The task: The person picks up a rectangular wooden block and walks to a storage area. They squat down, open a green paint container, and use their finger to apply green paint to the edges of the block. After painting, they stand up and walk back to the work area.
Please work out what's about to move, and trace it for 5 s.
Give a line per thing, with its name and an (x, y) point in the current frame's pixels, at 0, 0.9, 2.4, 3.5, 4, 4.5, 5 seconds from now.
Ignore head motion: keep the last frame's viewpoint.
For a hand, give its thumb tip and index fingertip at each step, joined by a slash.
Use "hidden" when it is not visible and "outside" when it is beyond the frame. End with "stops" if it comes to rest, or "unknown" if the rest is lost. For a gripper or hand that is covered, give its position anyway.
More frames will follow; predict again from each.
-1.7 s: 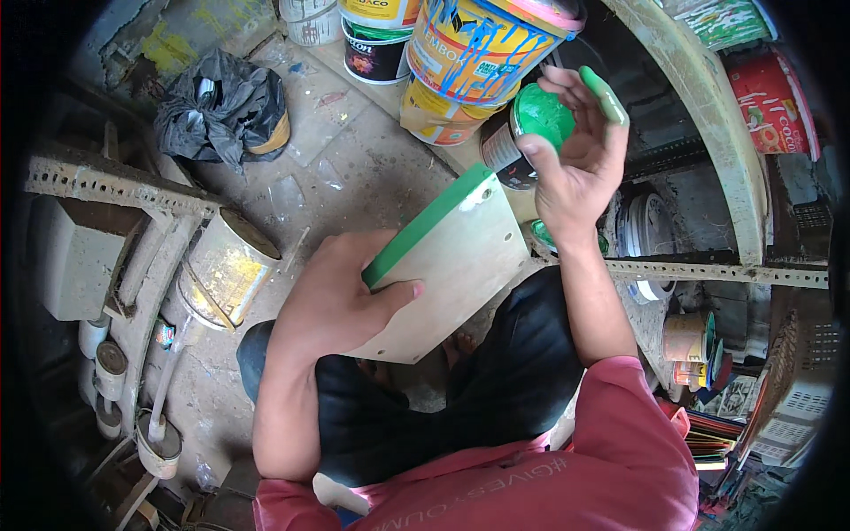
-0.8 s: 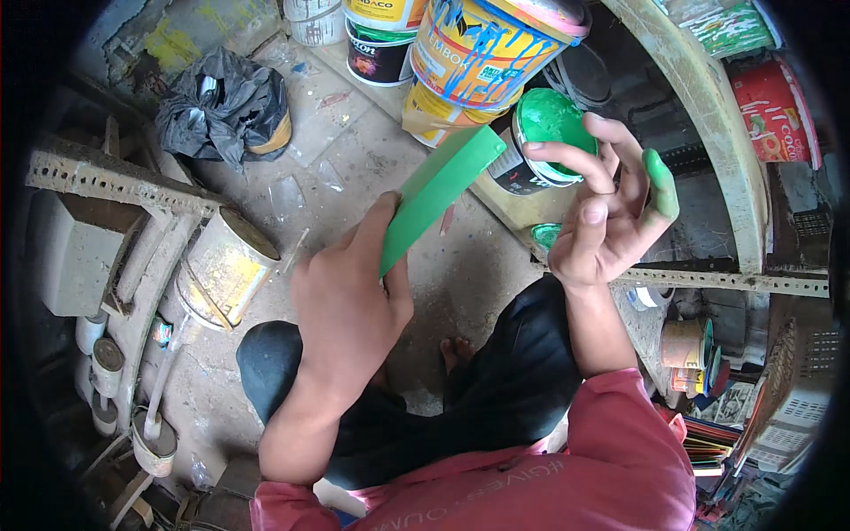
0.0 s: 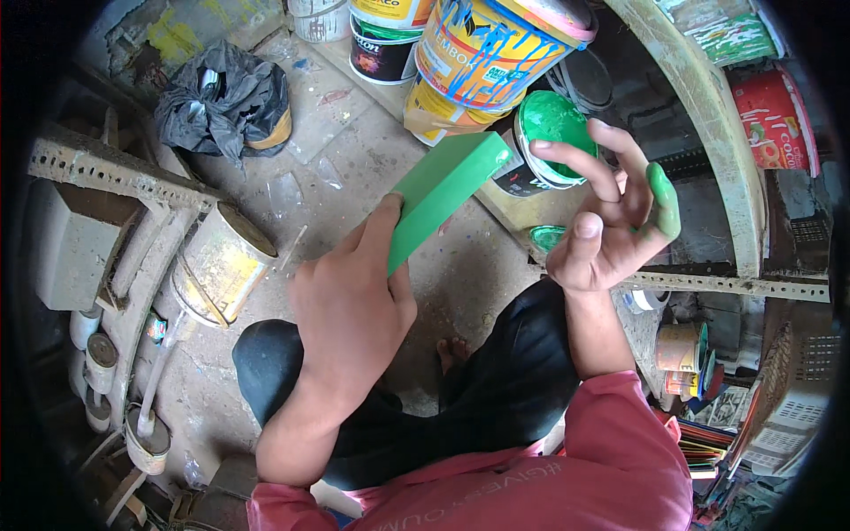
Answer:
green painted wooden block: (436, 199) (436, 198) (439, 196) (442, 208) (444, 203) (456, 194) (469, 205)
left hand: (388, 264)/(391, 197) (391, 262)/(393, 198) (398, 262)/(407, 190) (398, 273)/(408, 204) (394, 249)/(414, 195) (381, 251)/(413, 191) (388, 265)/(424, 199)
right hand: (561, 222)/(649, 159) (518, 229)/(615, 152) (539, 299)/(631, 234) (578, 268)/(667, 228) (638, 233)/(698, 207) (642, 288)/(695, 224) (601, 350)/(588, 253)

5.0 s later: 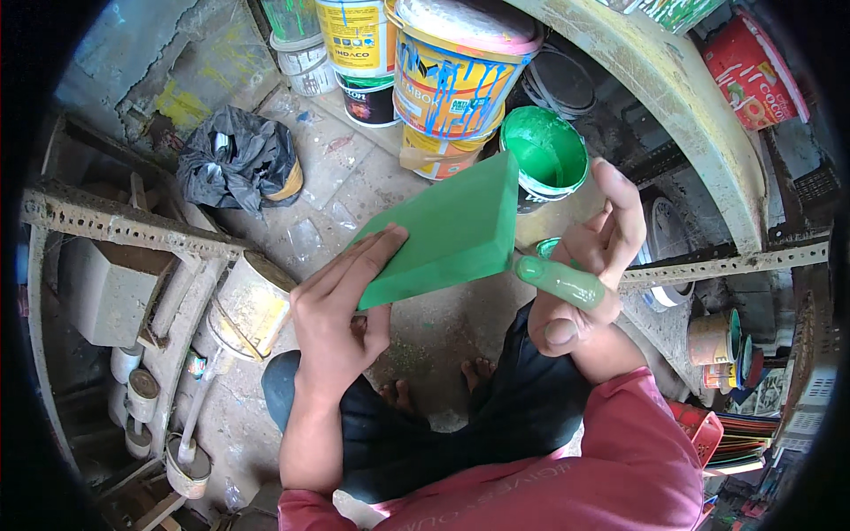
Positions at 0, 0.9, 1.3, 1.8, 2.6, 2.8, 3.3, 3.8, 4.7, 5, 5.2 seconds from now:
green painted wooden block: (436, 235) (436, 234) (442, 232) (448, 229) (419, 213) (416, 222) (403, 220) (393, 218) (389, 217) (397, 214) (399, 213)
left hand: (375, 294)/(394, 236) (375, 293)/(396, 237) (374, 293)/(393, 237) (376, 289)/(394, 234) (369, 257)/(365, 223) (365, 270)/(367, 232) (358, 269)/(354, 235) (352, 265)/(346, 233) (352, 261)/(349, 230) (358, 256)/(351, 228) (361, 252)/(351, 228)
right hand: (551, 353)/(522, 263) (575, 336)/(544, 241) (560, 354)/(515, 256) (570, 348)/(513, 255) (546, 153)/(540, 148) (536, 169)/(533, 164) (535, 182)/(532, 174) (539, 183)/(535, 174) (540, 173)/(536, 165) (542, 156)/(537, 151) (537, 143)/(534, 151)

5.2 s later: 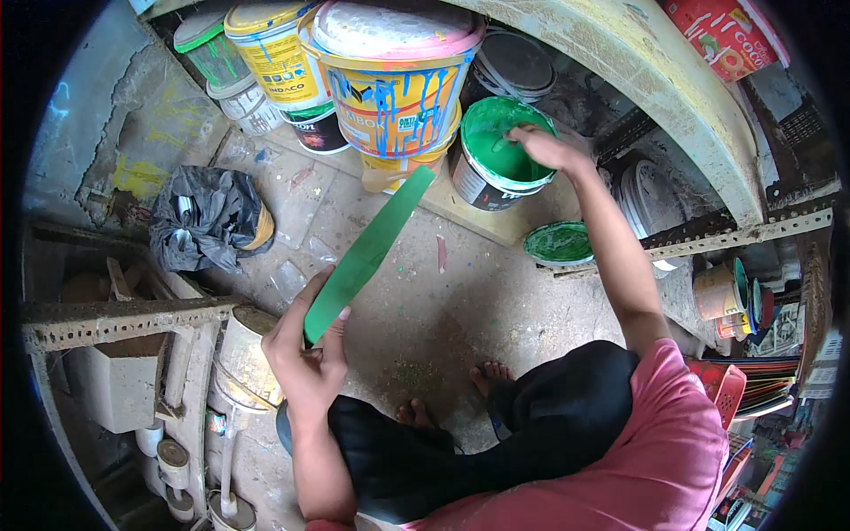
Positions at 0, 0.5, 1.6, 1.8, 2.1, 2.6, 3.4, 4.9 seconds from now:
green painted wooden block: (367, 258) (369, 254) (382, 249) (389, 249) stops
left hand: (337, 306)/(321, 284) (337, 307)/(328, 276) (350, 294)/(346, 262) (361, 288)/(351, 259) (368, 286)/(357, 258) (365, 288)/(352, 258) (358, 295)/(354, 254) (345, 311)/(347, 261)
right hand: (501, 135)/(501, 142) (502, 170)/(522, 165) (547, 158)/(535, 151) (580, 136)/(539, 136) (581, 127)/(534, 126) (507, 153)/(519, 154) (541, 237)/(466, 223) (501, 320)/(455, 249)

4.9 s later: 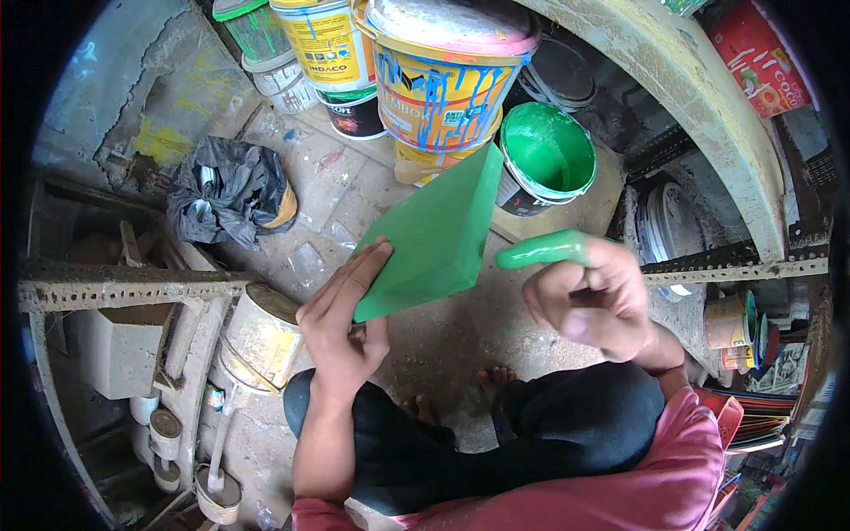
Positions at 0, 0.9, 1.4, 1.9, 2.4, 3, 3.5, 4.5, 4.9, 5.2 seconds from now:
green painted wooden block: (428, 238) (415, 236) (416, 236) (421, 239) (417, 238) (421, 241) (423, 238) (395, 241) stops
left hand: (371, 300)/(381, 250) (358, 300)/(365, 253) (362, 301)/(369, 251) (367, 301)/(375, 251) (364, 299)/(370, 249) (368, 308)/(374, 255) (371, 302)/(379, 250) (359, 311)/(361, 254) (356, 319)/(360, 257) (354, 309)/(359, 258)
right hand: (539, 328)/(504, 250) (516, 331)/(477, 253) (515, 355)/(470, 274) (546, 334)/(500, 262) (540, 321)/(503, 256) (556, 372)/(561, 215) (548, 374)/(547, 246) (497, 348)/(487, 264) (479, 348)/(476, 272) (477, 341)/(478, 263)

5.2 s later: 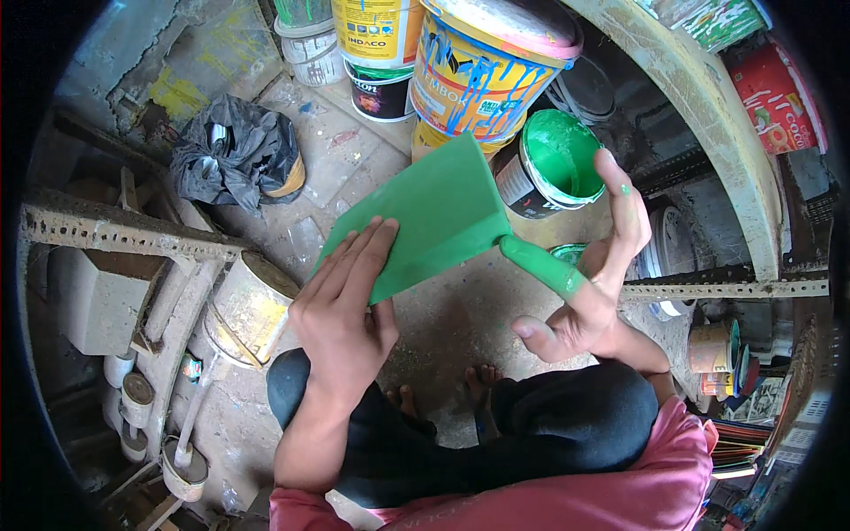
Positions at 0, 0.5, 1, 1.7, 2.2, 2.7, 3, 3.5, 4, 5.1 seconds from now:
green painted wooden block: (420, 218) (419, 216) (422, 219) (421, 220) (412, 220) (414, 222) (419, 221) (423, 221) (428, 223) (388, 228)
left hand: (369, 279)/(385, 225) (374, 284)/(389, 221) (376, 277)/(393, 221) (375, 279)/(392, 224) (371, 285)/(383, 224) (365, 279)/(378, 227) (366, 289)/(378, 234) (362, 293)/(374, 232) (368, 292)/(383, 235) (363, 274)/(356, 236)
right hand: (503, 318)/(513, 240) (489, 321)/(492, 248) (496, 318)/(497, 243) (483, 307)/(487, 241) (485, 311)/(486, 247) (521, 313)/(519, 229) (549, 349)/(503, 241) (560, 367)/(496, 243) (565, 391)/(508, 257) (463, 308)/(467, 293)

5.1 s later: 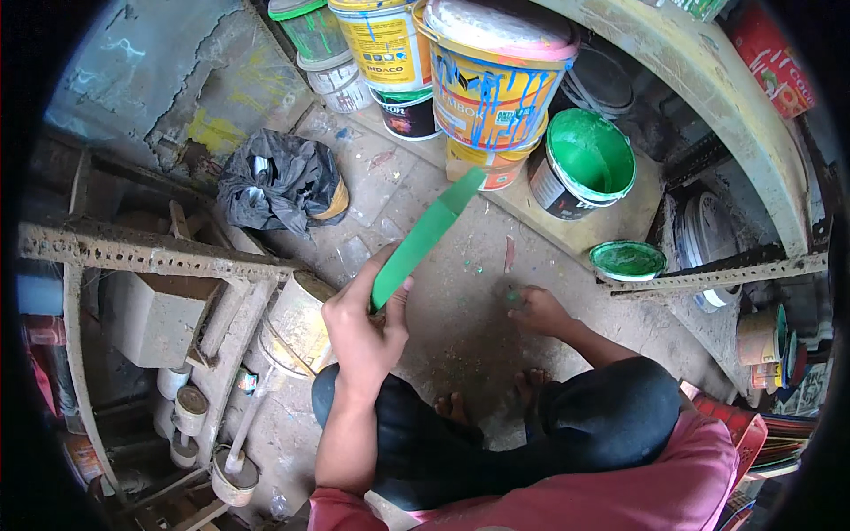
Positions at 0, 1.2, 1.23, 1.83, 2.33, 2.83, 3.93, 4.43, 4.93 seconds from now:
green painted wooden block: (422, 242) (435, 266) (434, 267) (445, 266) (458, 275) (473, 277) hidden hidden hidden
round paint bucket lid: (627, 260) (654, 265) (652, 266) (658, 230) (592, 175) (600, 163) hidden hidden hidden
left hand: (403, 285)/(394, 251) (412, 295)/(413, 266) (412, 295)/(413, 266) (424, 296)/(423, 265) (438, 302)/(439, 271) (454, 307)/(451, 278) unknown
right hand: (508, 314)/(512, 299) (625, 261)/(637, 271) (625, 260)/(637, 270) (600, 219)/(620, 210) (595, 180)/(592, 154) (580, 162)/(597, 140) unknown

